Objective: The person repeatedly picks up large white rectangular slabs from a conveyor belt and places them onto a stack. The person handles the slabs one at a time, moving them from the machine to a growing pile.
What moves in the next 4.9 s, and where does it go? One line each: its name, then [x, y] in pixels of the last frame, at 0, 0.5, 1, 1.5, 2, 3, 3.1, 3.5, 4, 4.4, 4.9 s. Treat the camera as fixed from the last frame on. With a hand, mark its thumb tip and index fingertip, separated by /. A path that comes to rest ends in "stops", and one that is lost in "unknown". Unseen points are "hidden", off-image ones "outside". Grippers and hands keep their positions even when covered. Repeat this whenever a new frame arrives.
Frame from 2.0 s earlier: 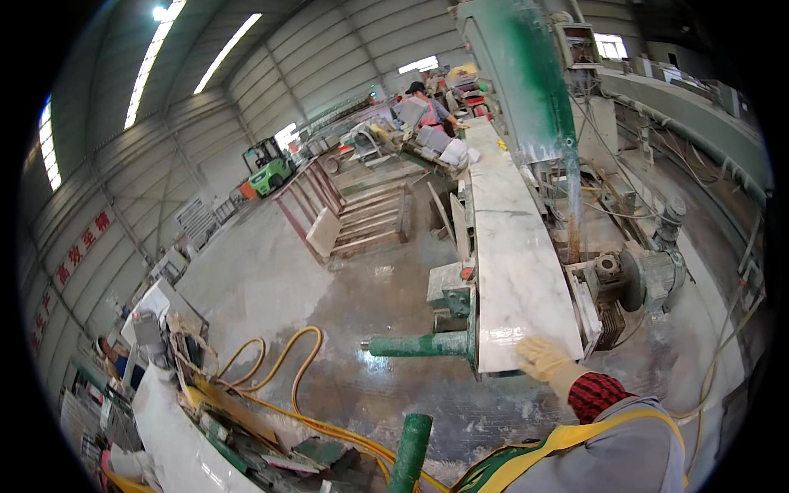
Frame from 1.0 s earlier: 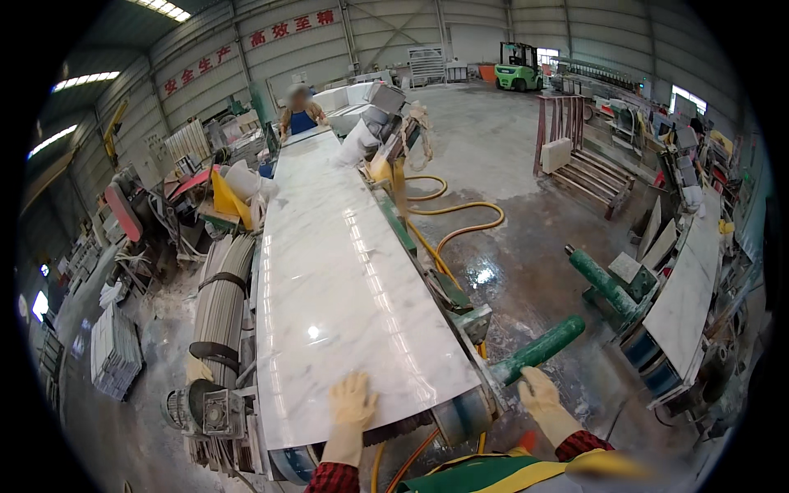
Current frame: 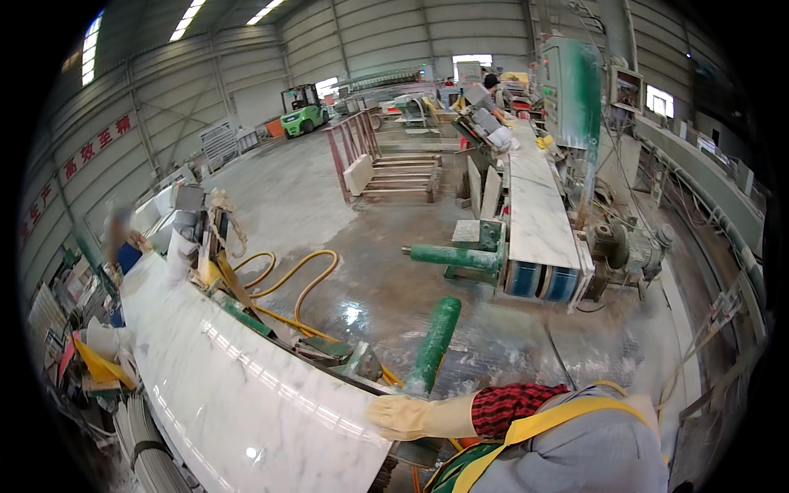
white marble slab: [311, 446] [304, 470] [302, 473] [307, 478] [306, 482] [324, 457] [328, 453] [329, 457] [334, 460] [329, 473] outside
right hand: [383, 435]/[368, 415] [365, 426]/[348, 405] [345, 415]/[328, 396] [360, 420]/[345, 402] [389, 433]/[373, 417] [403, 440]/[385, 426] [406, 438]/[389, 424] [408, 441]/[391, 429] [414, 441]/[398, 431] [429, 448]/[416, 437] [402, 464]/[409, 474]

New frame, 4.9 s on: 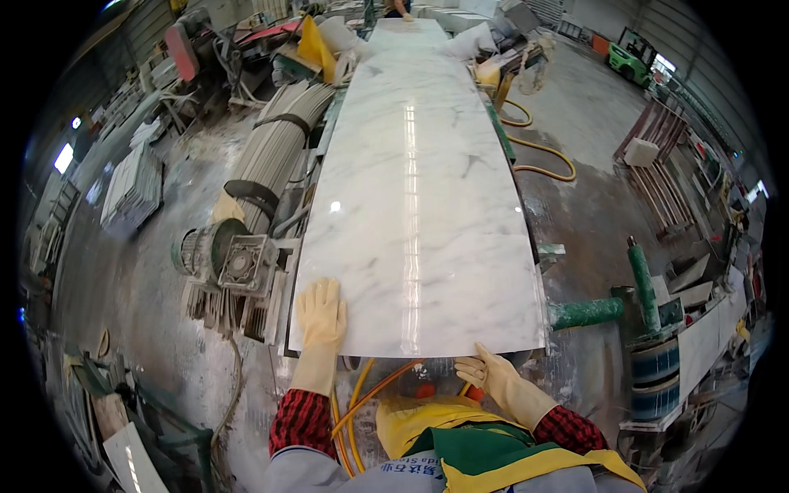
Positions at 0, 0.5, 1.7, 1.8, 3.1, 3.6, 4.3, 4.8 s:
white marble slab: [417, 302] [420, 310] [445, 307] [449, 306] [666, 347] [642, 386] [645, 387] [648, 388]
left hand: [340, 303]/[332, 283] [320, 289]/[318, 269] [358, 239]/[351, 240] [351, 242]/[345, 242] [648, 309]/[627, 316] [631, 353]/[611, 359] [640, 355]/[621, 360] [645, 355]/[628, 356]
right hand: [480, 345]/[465, 355] [471, 349]/[458, 356] [423, 367]/[411, 365] [420, 362]/[408, 361] [684, 370]/[680, 370] [659, 399]/[651, 409] [623, 432]/[617, 432] [628, 430]/[617, 437]

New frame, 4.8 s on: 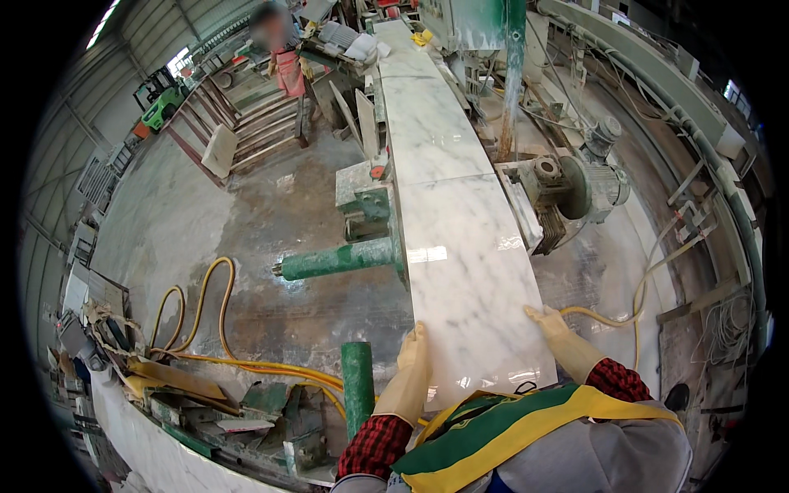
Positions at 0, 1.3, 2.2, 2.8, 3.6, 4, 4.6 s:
white marble slab: [473, 281] [471, 301] [459, 243] [469, 262] [466, 269] [457, 231] [416, 219]
left hand: [422, 321]/[420, 331] [540, 316]/[551, 268] [649, 334]/[663, 311] [394, 341]/[377, 333] [432, 329]/[439, 332] [439, 310]/[442, 308] outside
right hand: [526, 308]/[530, 308] [508, 307]/[511, 308] [519, 288]/[526, 284] [522, 291]/[522, 266] [503, 326]/[485, 307] [490, 313]/[472, 295] [474, 291]/[457, 277]

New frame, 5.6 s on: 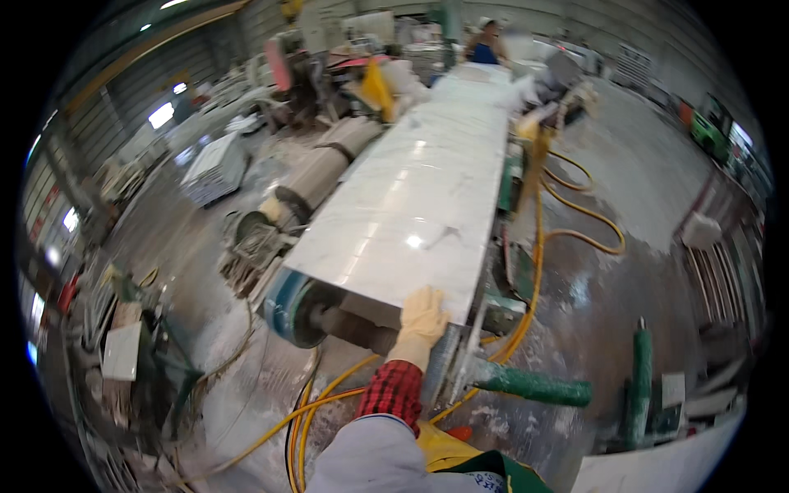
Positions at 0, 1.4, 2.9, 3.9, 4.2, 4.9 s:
white marble slab: [647, 471] [647, 489] [640, 490] [649, 486] stops
white marble slab: [385, 261] [441, 253] [413, 253] [409, 256] [409, 256] [445, 245]
left hand: [441, 311]/[436, 295] [432, 312]/[425, 296] [428, 319]/[422, 304] [427, 301]/[419, 290] [426, 300]/[419, 289] [428, 306]/[425, 294]
right hand: outside outside/[599, 484] outside/[612, 485] [567, 490]/[590, 477] [582, 492]/[588, 487] [514, 492]/[515, 492]

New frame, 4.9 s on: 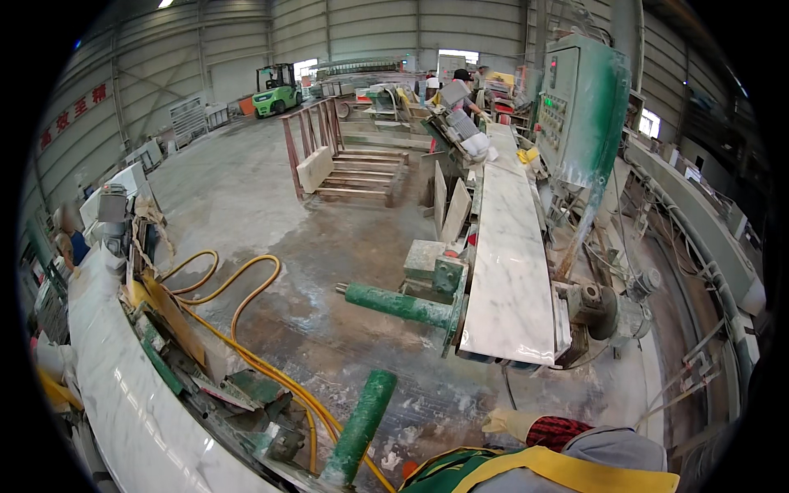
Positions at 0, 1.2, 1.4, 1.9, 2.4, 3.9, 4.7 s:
white marble slab: [197, 471] outside outside outside outside outside outside
right hand: [482, 432]/[482, 429] [491, 466]/[481, 459] [479, 464]/[479, 458] outside outside outside outside

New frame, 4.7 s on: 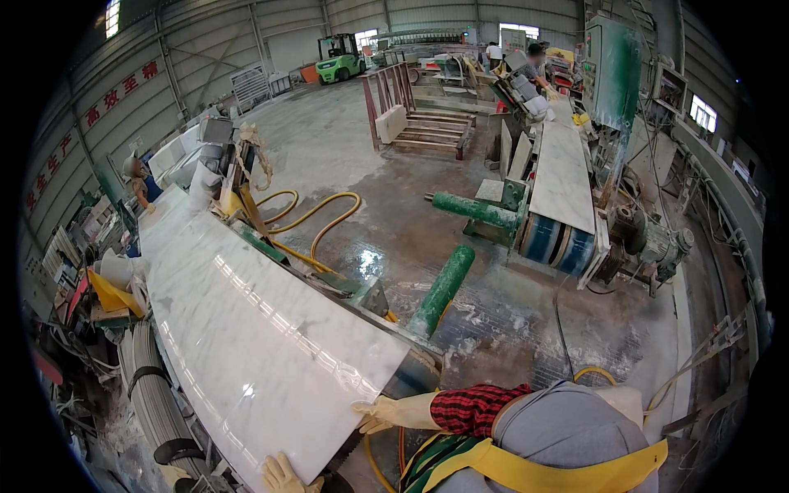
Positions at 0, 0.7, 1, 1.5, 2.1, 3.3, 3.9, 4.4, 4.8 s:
white marble slab: [311, 397] [310, 397] [310, 399] [312, 400] [315, 403] [322, 405] stops
left hand: [323, 480]/[279, 455] [322, 479]/[280, 455] [316, 479]/[281, 457] [317, 482]/[283, 460] [313, 484]/[283, 462] [320, 489]/[290, 465] [322, 490]/[291, 466] [318, 490]/[293, 469] [316, 492]/[297, 472]
right hand: [352, 408]/[350, 414] [351, 408]/[352, 419] [351, 409]/[354, 420] [353, 412]/[357, 423] [356, 413]/[362, 427] [363, 416]/[368, 430] [365, 418]/[371, 432] stops

